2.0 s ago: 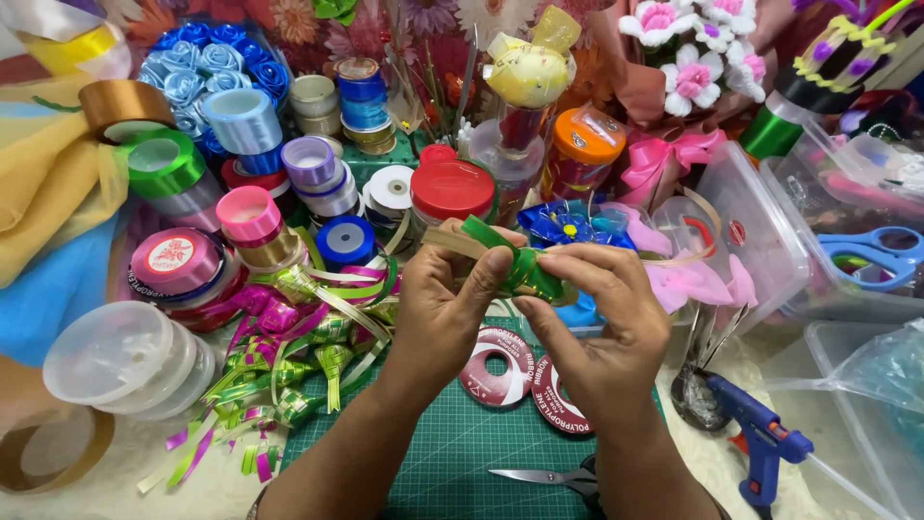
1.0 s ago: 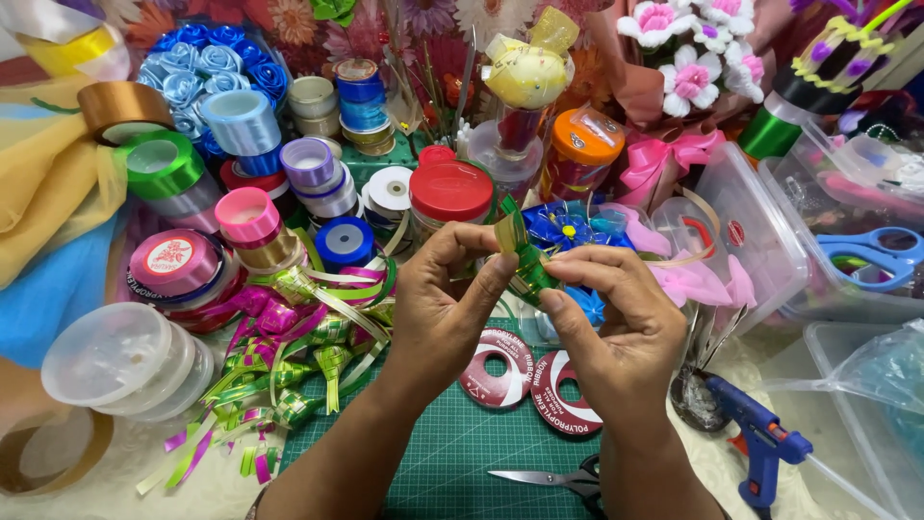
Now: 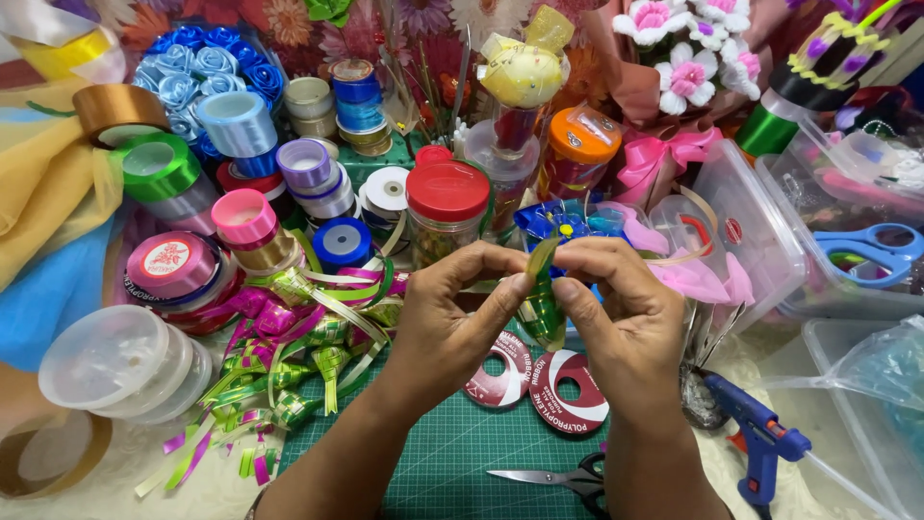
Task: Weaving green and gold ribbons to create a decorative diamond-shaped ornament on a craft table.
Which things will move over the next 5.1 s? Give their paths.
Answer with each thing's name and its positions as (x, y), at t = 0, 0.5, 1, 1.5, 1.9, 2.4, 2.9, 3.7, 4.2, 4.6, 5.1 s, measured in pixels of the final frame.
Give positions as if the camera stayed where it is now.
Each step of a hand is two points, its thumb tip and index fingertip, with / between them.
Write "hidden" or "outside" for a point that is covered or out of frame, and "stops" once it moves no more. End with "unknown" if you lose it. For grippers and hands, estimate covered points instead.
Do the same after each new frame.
green and gold woven ribbon ornament: (541, 311) (538, 326) (549, 332) (549, 345) (541, 344) (530, 353) (526, 352) (505, 321) (493, 276) (494, 290) (483, 280)
left hand: (531, 284)/(537, 274) (537, 286)/(539, 294) (530, 283)/(550, 295) (525, 286)/(559, 307) (543, 318)/(561, 305) (546, 308)/(561, 323) (548, 314)/(559, 322) (492, 265)/(527, 264) (466, 234)/(486, 222) (479, 249)/(464, 239) (457, 230)/(492, 227)
right hand: (560, 277)/(552, 261) (557, 286)/(566, 282) (558, 288)/(584, 269) (571, 289)/(596, 265) (585, 294)/(606, 264) (583, 295)/(601, 261) (569, 295)/(587, 258) (556, 322)/(557, 313) (519, 319)/(535, 285) (528, 303)/(540, 292) (531, 271)/(540, 265)

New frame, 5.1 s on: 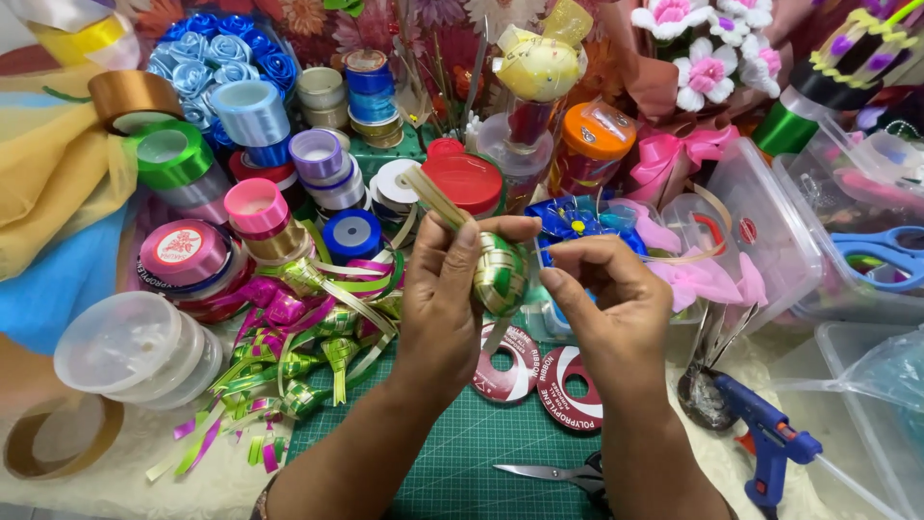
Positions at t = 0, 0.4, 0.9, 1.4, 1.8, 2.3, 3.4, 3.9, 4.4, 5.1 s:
green and gold woven ribbon ornament: (498, 276) (507, 280) (510, 283) (510, 285) (509, 284) (455, 261) (451, 260) (464, 269) (480, 266) (481, 278)
left hand: (473, 225)/(509, 223) (483, 251)/(496, 253) (475, 238)/(523, 248) (470, 248)/(510, 257) (470, 249)/(509, 259) (416, 200)/(426, 217) (417, 206)/(435, 218) (407, 209)/(438, 225) (389, 204)/(426, 222) (388, 235)/(429, 241)
right hand: (545, 268)/(555, 262) (512, 308)/(534, 296) (525, 307)/(543, 317) (528, 314)/(544, 323) (524, 312)/(538, 319) (516, 296)/(522, 287) (480, 320)/(499, 309) (507, 297)/(511, 291) (554, 278)/(554, 270) (532, 288)/(544, 281)

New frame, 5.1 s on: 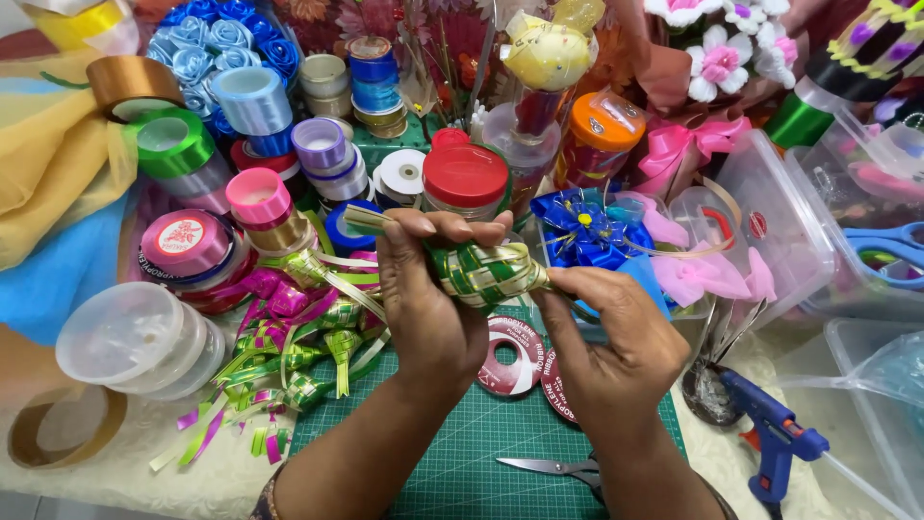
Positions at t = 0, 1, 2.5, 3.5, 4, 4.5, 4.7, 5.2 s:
green and gold woven ribbon ornament: (487, 272) (550, 274) (546, 253) (526, 304) (516, 324) (516, 294) (518, 289) (501, 307)
left hand: (392, 227)/(433, 233) (577, 323)/(582, 218) (545, 265)/(534, 218) (501, 256)/(515, 280) (520, 277)/(538, 292) (488, 219)/(528, 262) (496, 226)/(518, 261) (475, 210)/(521, 251)
right hand: (539, 283)/(551, 275) (605, 258)/(599, 262) (552, 295)/(587, 300) (566, 323)/(579, 328) (549, 341)/(567, 339) (552, 310)/(573, 323) (538, 312)/(556, 326) (573, 336)/(563, 307)

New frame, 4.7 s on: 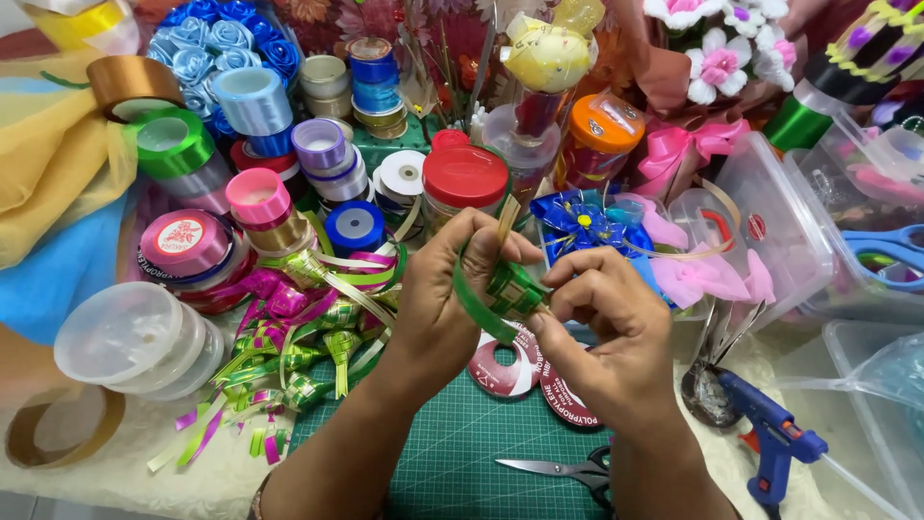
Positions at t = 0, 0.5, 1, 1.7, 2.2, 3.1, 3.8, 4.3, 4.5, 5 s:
green and gold woven ribbon ornament: (515, 290) (499, 308) (472, 336) (483, 280) (481, 280) (480, 281) (534, 281) (516, 220) (551, 237) (559, 249)
left hand: (493, 227)/(516, 262) (472, 211)/(519, 252) (505, 241)/(498, 285) (457, 207)/(467, 232) (415, 207)/(455, 238) (406, 214)/(443, 238) (474, 272)/(512, 245) (470, 213)/(494, 187) (507, 243)/(524, 215) (511, 249)/(530, 228)
right hand: (536, 313)/(553, 327) (571, 337)/(561, 307) (533, 347)/(542, 325) (544, 346)/(537, 343) (512, 325)/(534, 319) (531, 305)/(527, 310) (588, 295)/(589, 312) (570, 270)/(596, 256) (551, 284)/(584, 261) (566, 292)/(588, 297)

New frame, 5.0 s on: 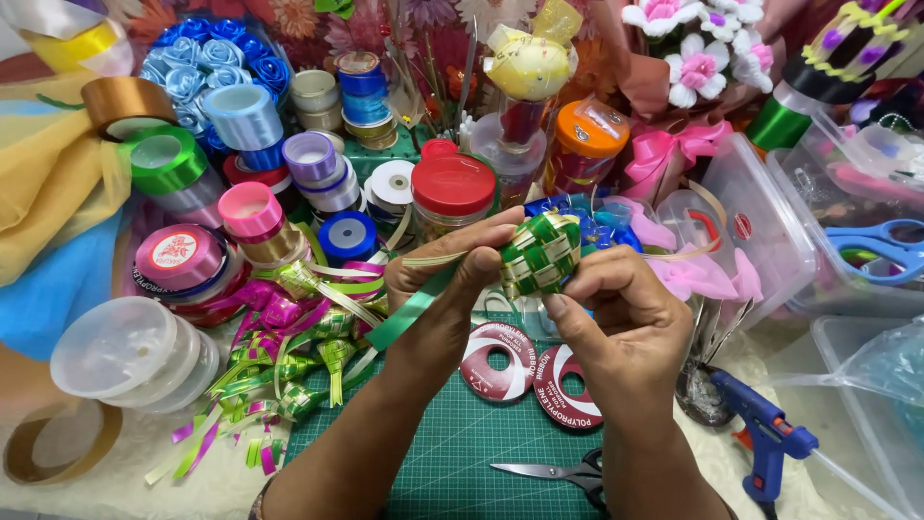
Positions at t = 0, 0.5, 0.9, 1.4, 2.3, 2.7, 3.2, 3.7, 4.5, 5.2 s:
green and gold woven ribbon ornament: (540, 253) (533, 247) (541, 240) (536, 251) (518, 232) (522, 242) (535, 247) (561, 247) (559, 237) (561, 249)
left hand: (492, 254)/(511, 234) (484, 237)/(504, 224) (547, 289)/(549, 244) (541, 288)/(544, 259) (483, 234)/(484, 216) (490, 234)/(500, 226) (502, 244)/(508, 235) (472, 231)/(488, 206) (553, 283)/(540, 236) (552, 304)/(543, 260)
right hand: (550, 295)/(571, 299) (558, 277)/(559, 291) (565, 265)/(562, 280) (560, 272)/(555, 287) (556, 289)/(557, 277) (542, 274)/(555, 258) (541, 275)/(560, 289) (586, 269)/(589, 280) (571, 276)/(574, 274) (567, 291)/(575, 297)

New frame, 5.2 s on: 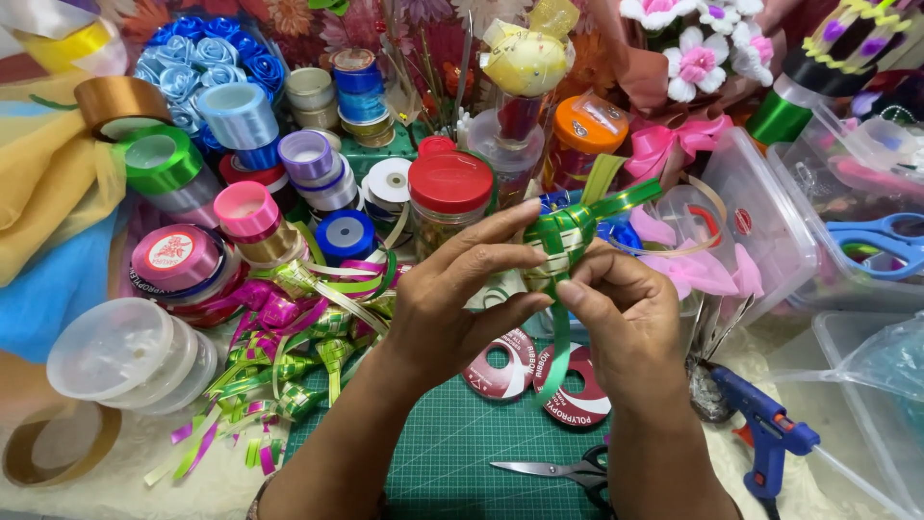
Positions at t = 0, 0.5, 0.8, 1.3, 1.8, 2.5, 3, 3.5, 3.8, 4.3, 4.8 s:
green and gold woven ribbon ornament: (557, 244) (539, 238) (537, 273) (541, 283) (534, 294) (478, 242) (480, 252) (472, 258) (509, 279) (515, 299) (509, 304)
left hand: (548, 300)/(539, 256) (512, 261)/(513, 233) (500, 238)/(519, 237) (506, 259)/(527, 221) (497, 249)/(532, 236) (419, 217)/(450, 202) (414, 235)/(460, 218) (411, 224)/(455, 217) (489, 254)/(504, 256) (521, 273)/(540, 254) (538, 293)/(519, 289)
right hand: (564, 287)/(573, 293) (588, 268)/(576, 268) (517, 329)/(545, 266) (548, 301)/(552, 247) (546, 304)/(543, 254) (517, 282)/(523, 274) (498, 285)/(514, 286) (490, 308)/(506, 293) (525, 291)/(532, 269) (526, 315)/(552, 302) (533, 301)/(538, 290)

